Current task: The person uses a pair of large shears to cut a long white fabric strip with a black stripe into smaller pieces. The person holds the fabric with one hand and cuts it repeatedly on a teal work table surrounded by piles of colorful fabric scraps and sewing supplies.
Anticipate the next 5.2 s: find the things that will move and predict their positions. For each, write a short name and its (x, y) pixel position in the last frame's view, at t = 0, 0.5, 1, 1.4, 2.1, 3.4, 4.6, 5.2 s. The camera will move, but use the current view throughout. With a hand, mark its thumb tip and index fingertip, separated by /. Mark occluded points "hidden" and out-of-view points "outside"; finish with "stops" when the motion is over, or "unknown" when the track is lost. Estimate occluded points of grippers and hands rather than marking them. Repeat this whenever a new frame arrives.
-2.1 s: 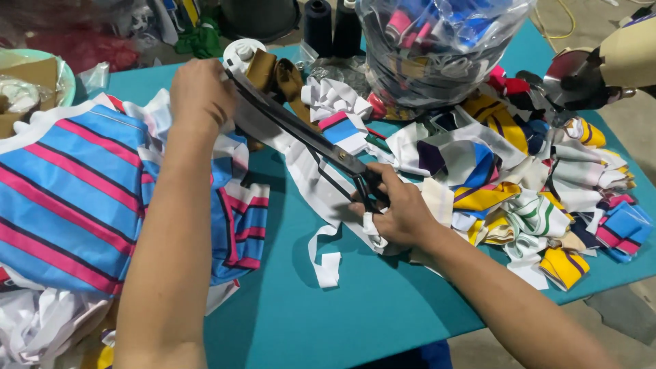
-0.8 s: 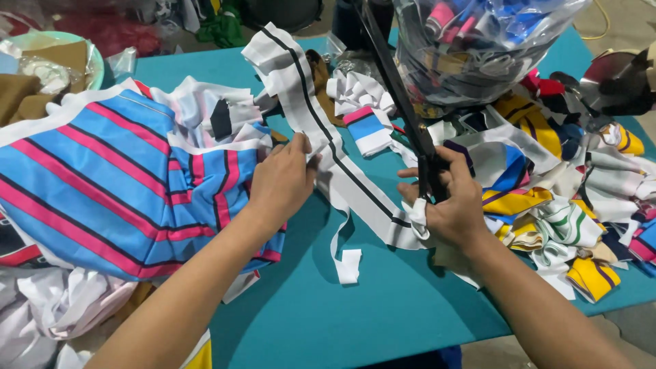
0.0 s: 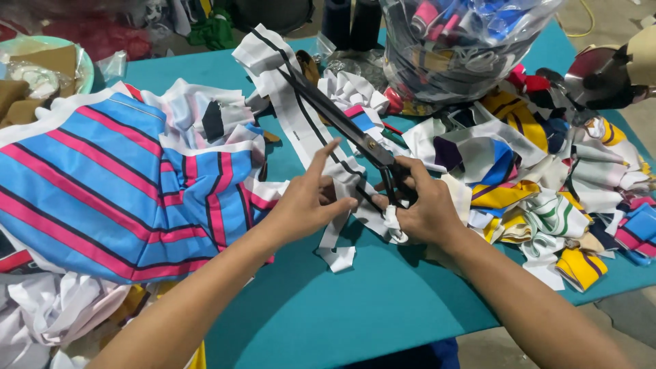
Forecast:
large black shears: (361, 138) (375, 130) (382, 123) (372, 128) (410, 111) (372, 251) (365, 255) (368, 255)
left hand: (356, 205)/(340, 150) (360, 205)/(373, 190) (337, 187)/(352, 173) (321, 179)/(327, 153) (318, 180)/(326, 157) (317, 184)/(317, 142) (325, 199)/(315, 138) (324, 201)/(312, 136)
right hand: (377, 197)/(389, 161) (377, 191)/(395, 156) (388, 179)/(407, 147) (386, 185)/(398, 149) (406, 191)/(430, 146) (419, 300)/(377, 262) (382, 303)/(360, 259) (375, 299)/(366, 258)

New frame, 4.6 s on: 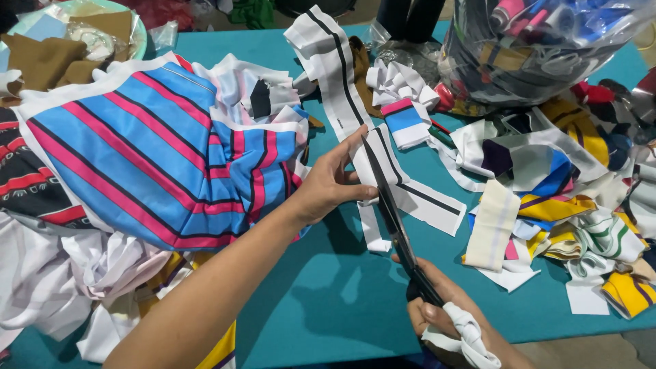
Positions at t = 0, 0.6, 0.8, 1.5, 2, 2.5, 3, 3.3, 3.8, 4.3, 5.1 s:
large black shears: (405, 252) (404, 253) (403, 253) (452, 278) (425, 148) (442, 151) (438, 119) (404, 128) (419, 125) (422, 122) (437, 119)
long white fabric strip with black stripe: (367, 146) (367, 145) (365, 146) (356, 138) (365, 147) (366, 147) (365, 147) (360, 138) (364, 146) stops
left hand: (375, 191)/(367, 128) (374, 192)/(365, 126) (375, 193)/(366, 126) (342, 140)/(355, 124) (349, 154)/(363, 135) (362, 166)/(371, 134) (364, 164)/(378, 139) (358, 160)/(357, 120) (369, 176)/(376, 150) (365, 168)/(381, 153) (381, 162)/(392, 154)
right hand: (421, 303)/(397, 256) (411, 298)/(400, 255) (408, 295)/(397, 259) (456, 324)/(461, 256) (423, 225)/(435, 164) (448, 217)/(458, 163) (433, 197)/(456, 137) (397, 196)/(421, 141) (405, 190)/(434, 137) (407, 187)/(437, 137) (413, 176)/(449, 125)

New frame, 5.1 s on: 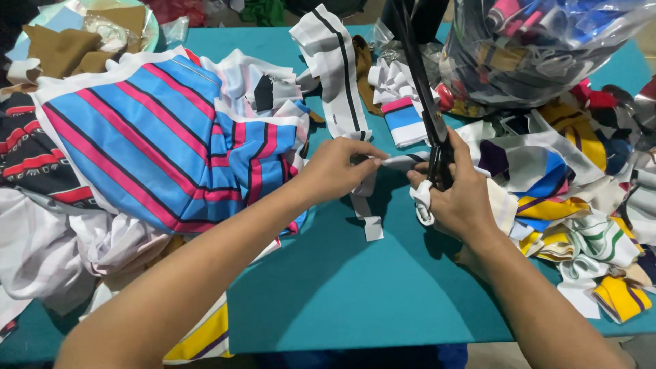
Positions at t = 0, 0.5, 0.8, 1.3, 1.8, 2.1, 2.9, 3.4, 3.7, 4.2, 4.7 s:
large black shears: (432, 118) (419, 119) (416, 132) (402, 172) (395, 185) (390, 187) (396, 187) (379, 185) (372, 187) stops
long white fabric strip with black stripe: (364, 146) (361, 144) (356, 129) (342, 121) (332, 122) (332, 121) (328, 120) (337, 115) (338, 114) (343, 114) (345, 115)
left hand: (376, 158)/(387, 152) (367, 151)/(383, 133) (359, 142)/(362, 115) (328, 114)/(329, 95) (325, 122)/(324, 89) (313, 110)/(324, 91) (324, 128)/(323, 89) (333, 136)/(331, 89) (336, 136)/(324, 80) (341, 140)/(333, 88) (347, 142)/(332, 86)
right hand: (406, 173)/(443, 124) (403, 183)/(432, 126) (413, 196)/(418, 147) (457, 211)/(410, 182) (456, 220)/(412, 191) (449, 224)/(407, 196) (451, 223)/(410, 195) (427, 226)/(394, 194) (408, 231)/(382, 192) (393, 239)/(367, 205) (392, 241)/(369, 205)

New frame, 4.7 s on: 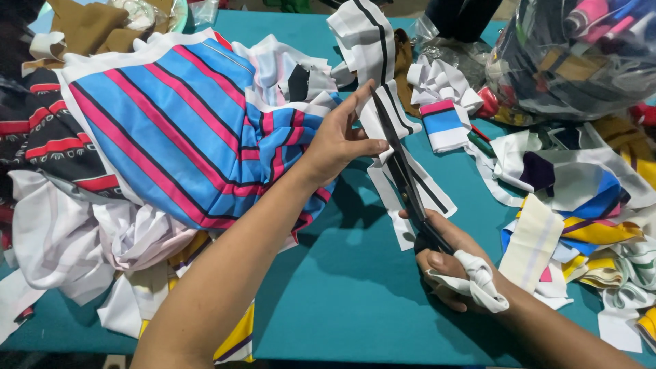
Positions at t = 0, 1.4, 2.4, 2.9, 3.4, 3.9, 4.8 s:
long white fabric strip with black stripe: (386, 115) (370, 108) (376, 112) (378, 113) (373, 113) (381, 113) (380, 112)
left hand: (387, 144)/(373, 83) (361, 107)/(366, 75) (376, 137)/(364, 72) (377, 140)/(364, 73) (376, 132)/(366, 75) (385, 143)/(365, 76) (380, 137)/(368, 78)
right hand: (431, 254)/(403, 212) (417, 257)/(398, 218) (425, 258)/(401, 221) (418, 258)/(398, 217) (422, 258)/(400, 219) (419, 256)/(400, 216) (425, 258)/(401, 220)

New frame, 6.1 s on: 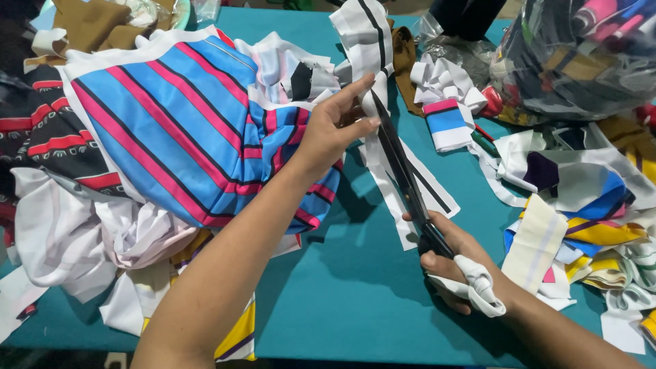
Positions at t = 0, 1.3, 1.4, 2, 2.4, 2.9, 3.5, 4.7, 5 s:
left hand: (377, 122)/(371, 76) (382, 120)/(374, 73) (377, 115)/(371, 72) (375, 116)/(371, 71) (388, 138)/(374, 71) (392, 143)/(374, 71) (382, 128)/(375, 73) (379, 122)/(376, 74) (384, 134)/(378, 75)

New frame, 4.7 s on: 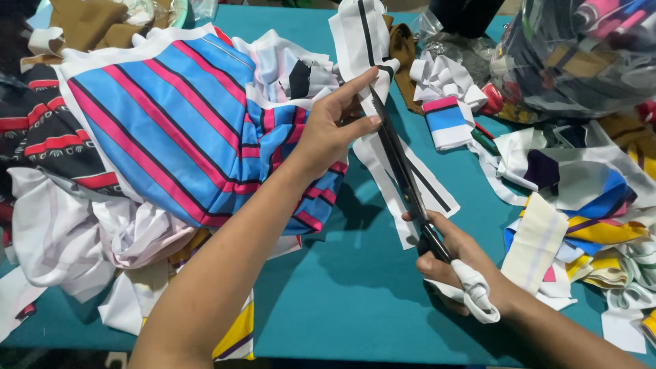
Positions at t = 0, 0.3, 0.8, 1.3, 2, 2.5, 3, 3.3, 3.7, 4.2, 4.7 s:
large black shears: (410, 195) (411, 194) (412, 192) (412, 196) (413, 196) (416, 187) (480, 171) (444, 127) (442, 137) (563, 98) (434, 172)
long white fabric strip with black stripe: (377, 111) (387, 110) (388, 112) (388, 114) (389, 114) (370, 115) (370, 118) (394, 121) (383, 136) (380, 136) (387, 137)
left hand: (378, 120)/(375, 72) (383, 132)/(377, 72) (392, 144)/(378, 71) (389, 145)/(377, 71) (389, 149)/(377, 75) (351, 93)/(370, 75) (354, 103)/(368, 86) (383, 126)/(394, 93) (364, 117)/(382, 96) (361, 124)/(374, 108) (369, 121)/(377, 100)
right hand: (418, 259)/(400, 218) (427, 259)/(402, 220) (426, 263)/(402, 218) (418, 258)/(401, 225) (421, 258)/(404, 227) (429, 257)/(429, 205) (474, 252)/(500, 178) (414, 184)/(450, 127) (443, 202)/(461, 149) (523, 163)/(587, 111) (465, 249)/(437, 183)

